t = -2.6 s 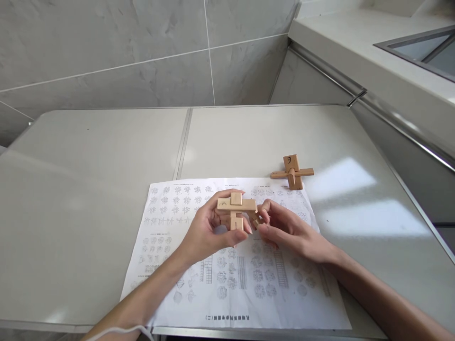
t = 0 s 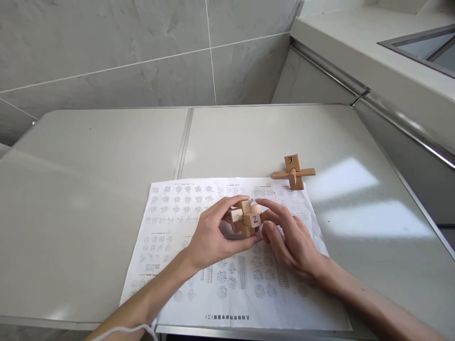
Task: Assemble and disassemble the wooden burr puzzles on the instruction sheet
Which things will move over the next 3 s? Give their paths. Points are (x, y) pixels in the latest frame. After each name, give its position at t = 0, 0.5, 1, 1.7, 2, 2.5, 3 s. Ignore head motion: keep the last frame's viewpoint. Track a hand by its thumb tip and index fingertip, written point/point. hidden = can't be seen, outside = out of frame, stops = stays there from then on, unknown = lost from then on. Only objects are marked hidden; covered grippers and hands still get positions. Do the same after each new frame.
light wooden burr puzzle: (246, 217) (247, 226) (265, 190) (268, 181) stops
left hand: (263, 240)/(253, 203) (263, 252)/(261, 205) (249, 215)/(242, 193) (246, 212)/(243, 208) (224, 202)/(225, 201) (160, 182)/(159, 182) (162, 189)/(137, 197)
right hand: (264, 223)/(253, 205) (257, 221)/(266, 240) (271, 192)/(265, 209) (275, 187)/(269, 196) (269, 193)/(269, 204) (262, 211)/(267, 221) (260, 224)/(267, 232)

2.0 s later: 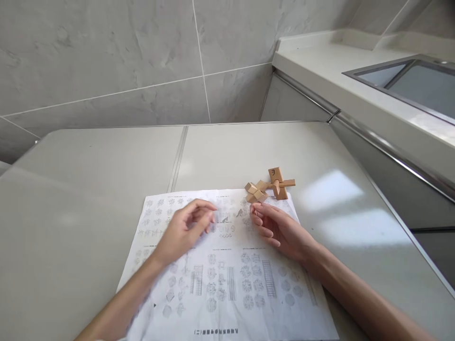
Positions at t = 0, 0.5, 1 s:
left hand: (213, 214)/(215, 213) (156, 196)/(155, 196) (157, 202)/(134, 211)
right hand: (254, 205)/(255, 215) (248, 222)/(253, 231) (247, 235)/(254, 242)

